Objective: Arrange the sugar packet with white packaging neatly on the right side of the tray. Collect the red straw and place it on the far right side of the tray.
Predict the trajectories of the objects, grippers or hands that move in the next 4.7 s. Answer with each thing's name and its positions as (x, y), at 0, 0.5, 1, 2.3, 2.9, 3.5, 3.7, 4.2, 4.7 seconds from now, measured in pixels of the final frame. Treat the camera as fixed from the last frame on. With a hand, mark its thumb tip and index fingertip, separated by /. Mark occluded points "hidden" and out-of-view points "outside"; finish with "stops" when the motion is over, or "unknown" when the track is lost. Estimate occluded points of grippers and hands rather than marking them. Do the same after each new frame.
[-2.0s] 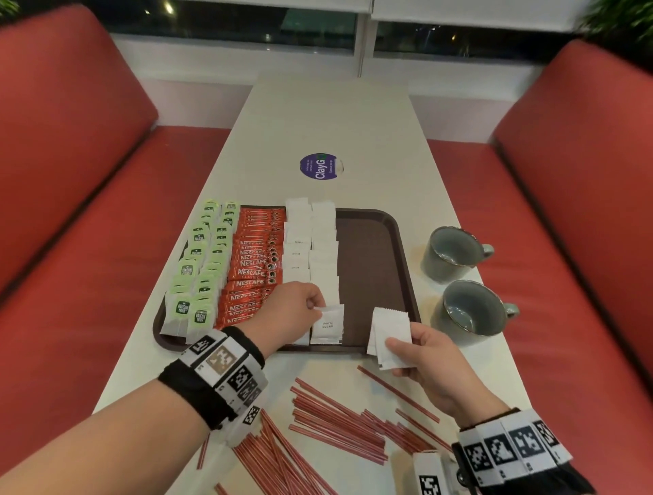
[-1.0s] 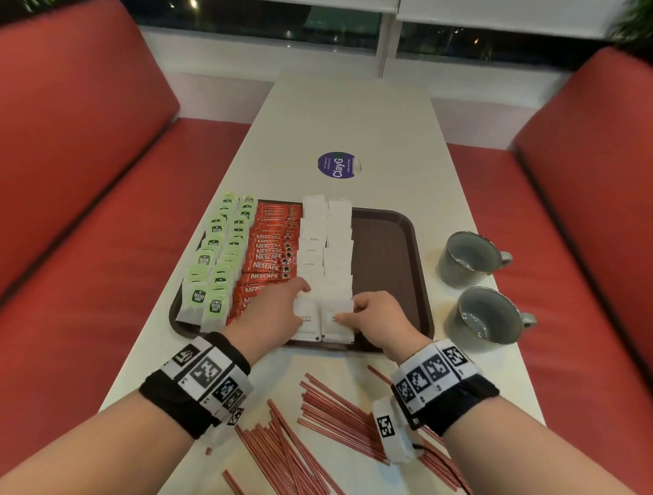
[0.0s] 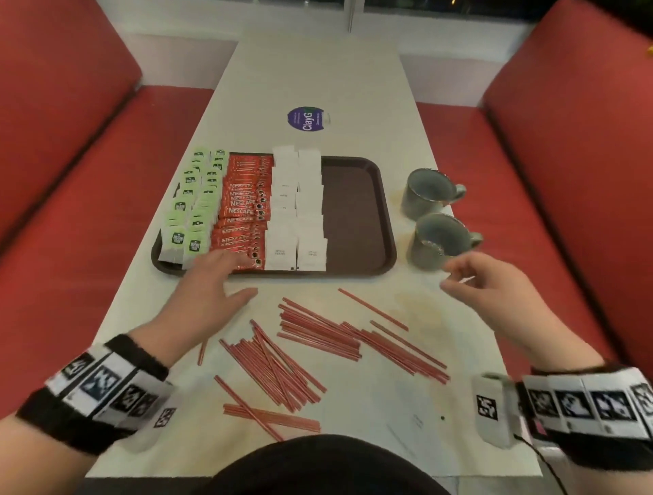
white sugar packet: (410, 433) (410, 433) (411, 406) (277, 252) stops
large bunch of red straws: (301, 347) (301, 347) (301, 347) (301, 347) (301, 347) (268, 341) (260, 337) (254, 333) (256, 326)
left hand: (256, 289)/(253, 259) (245, 430)/(250, 389) (265, 405)/(268, 376) (115, 397)/(113, 382) (211, 323)/(208, 298) (231, 339)/(241, 319) (239, 347)/(247, 329) (248, 344)/(252, 331) (238, 317)/(243, 305)
right hand: (438, 284)/(441, 274) (419, 412)/(417, 355) (411, 392)/(399, 385) (284, 256)/(296, 257) (346, 320)/(363, 320) (270, 359)/(280, 333) (272, 347)/(273, 333) (264, 338)/(269, 328) (266, 334)/(268, 331)

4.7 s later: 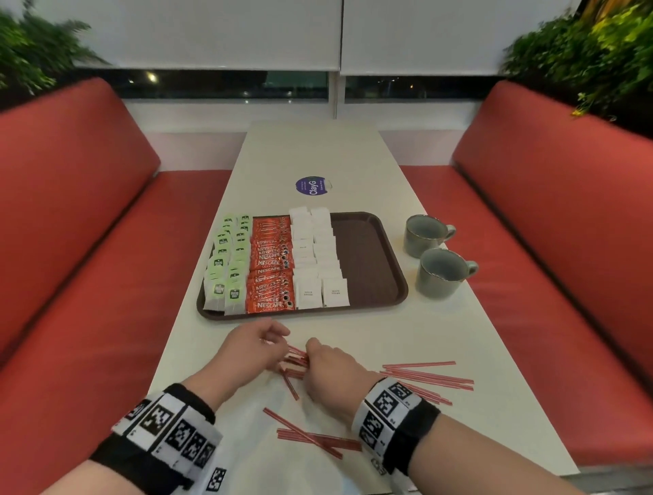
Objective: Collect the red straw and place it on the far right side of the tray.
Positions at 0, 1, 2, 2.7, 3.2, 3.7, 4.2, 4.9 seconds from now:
large bunch of red straws: (296, 358) (348, 253) (356, 218) (353, 222) (360, 238) stops
bunch of red straws: (426, 380) (426, 380) (426, 380) (426, 380) (426, 380) (426, 380) (394, 373) (407, 360)
left hand: (285, 347)/(288, 335) (340, 257)/(359, 259) (246, 258)/(260, 258) (228, 277)/(243, 275) (222, 280)/(233, 277) (310, 363)/(316, 342) (329, 366)/(331, 371) (304, 391)/(321, 391)
right hand: (308, 362)/(309, 360) (320, 244)/(329, 240) (355, 230)/(358, 233) (354, 238)/(361, 235) (349, 189)/(353, 194) (418, 422)/(415, 339) (417, 378)/(411, 378) (428, 369)/(418, 369)

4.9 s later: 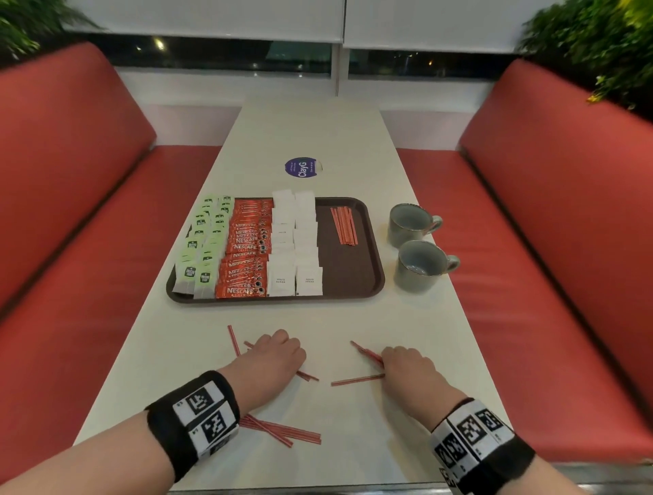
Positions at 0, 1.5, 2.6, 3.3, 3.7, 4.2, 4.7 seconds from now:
bunch of red straws: (371, 355) (309, 281) (264, 239) (254, 331) (266, 321) (263, 334) (207, 321)
left hand: (266, 379)/(282, 380) (322, 269)/(335, 274) (273, 226)/(274, 247) (242, 350)/(229, 350) (232, 336)/(236, 335) (227, 339)/(235, 337) (186, 334)/(188, 348)
right hand: (394, 364)/(386, 363) (307, 292)/(293, 280) (280, 240)/(247, 240) (292, 350)/(293, 353) (324, 356)/(325, 359) (332, 353)/(329, 356) (335, 358)/(330, 363)

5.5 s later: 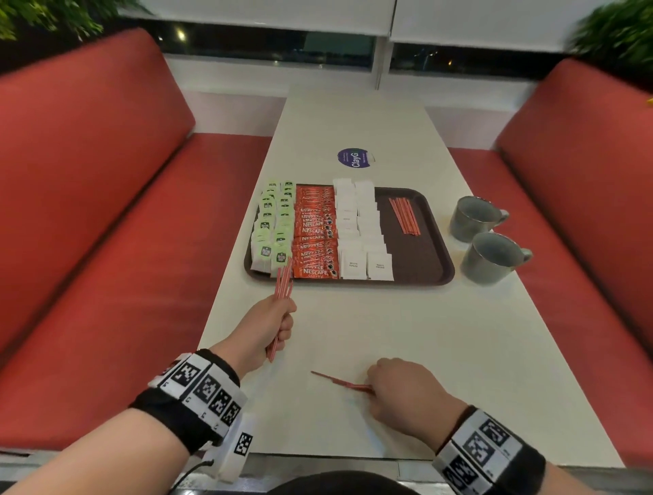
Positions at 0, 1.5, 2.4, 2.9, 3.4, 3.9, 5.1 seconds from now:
bunch of red straws: (283, 291) (400, 234) (393, 225) (413, 201) (404, 202) (407, 219) (409, 210)
left hand: (292, 309)/(291, 307) (417, 256)/(432, 249) (390, 229)/(405, 231) (375, 201)/(393, 213) (395, 180)/(408, 198) (390, 166)/(400, 189) (343, 237)/(346, 233)
right hand: (375, 386)/(374, 382) (400, 227)/(389, 237) (376, 215)/(385, 225) (414, 200)/(408, 204) (409, 190)/(413, 200) (409, 190)/(408, 197) (375, 202)/(369, 209)

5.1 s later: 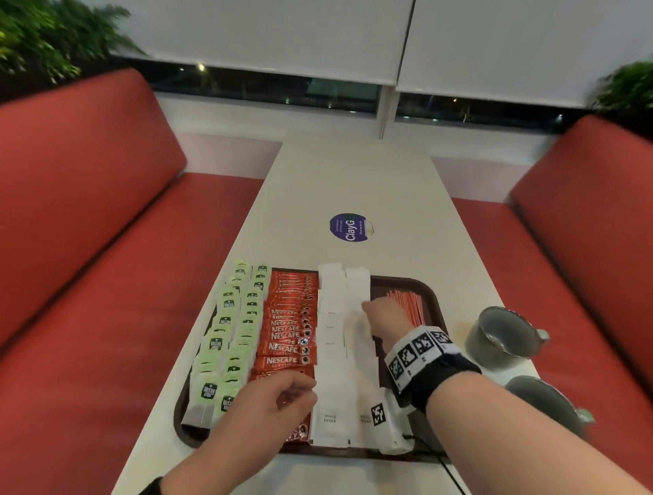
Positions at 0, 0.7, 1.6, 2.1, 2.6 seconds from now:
gray mug: (546, 405) (546, 405) (546, 404) (535, 397) (537, 402)
left hand: (314, 394)/(319, 387) (422, 375)/(442, 384) (494, 292)/(507, 315) (490, 282)/(499, 301) (274, 336)/(288, 341)
right hand: (369, 305)/(360, 315) outside (501, 430)/(539, 390) (494, 422)/(543, 396) (485, 479)/(493, 479)

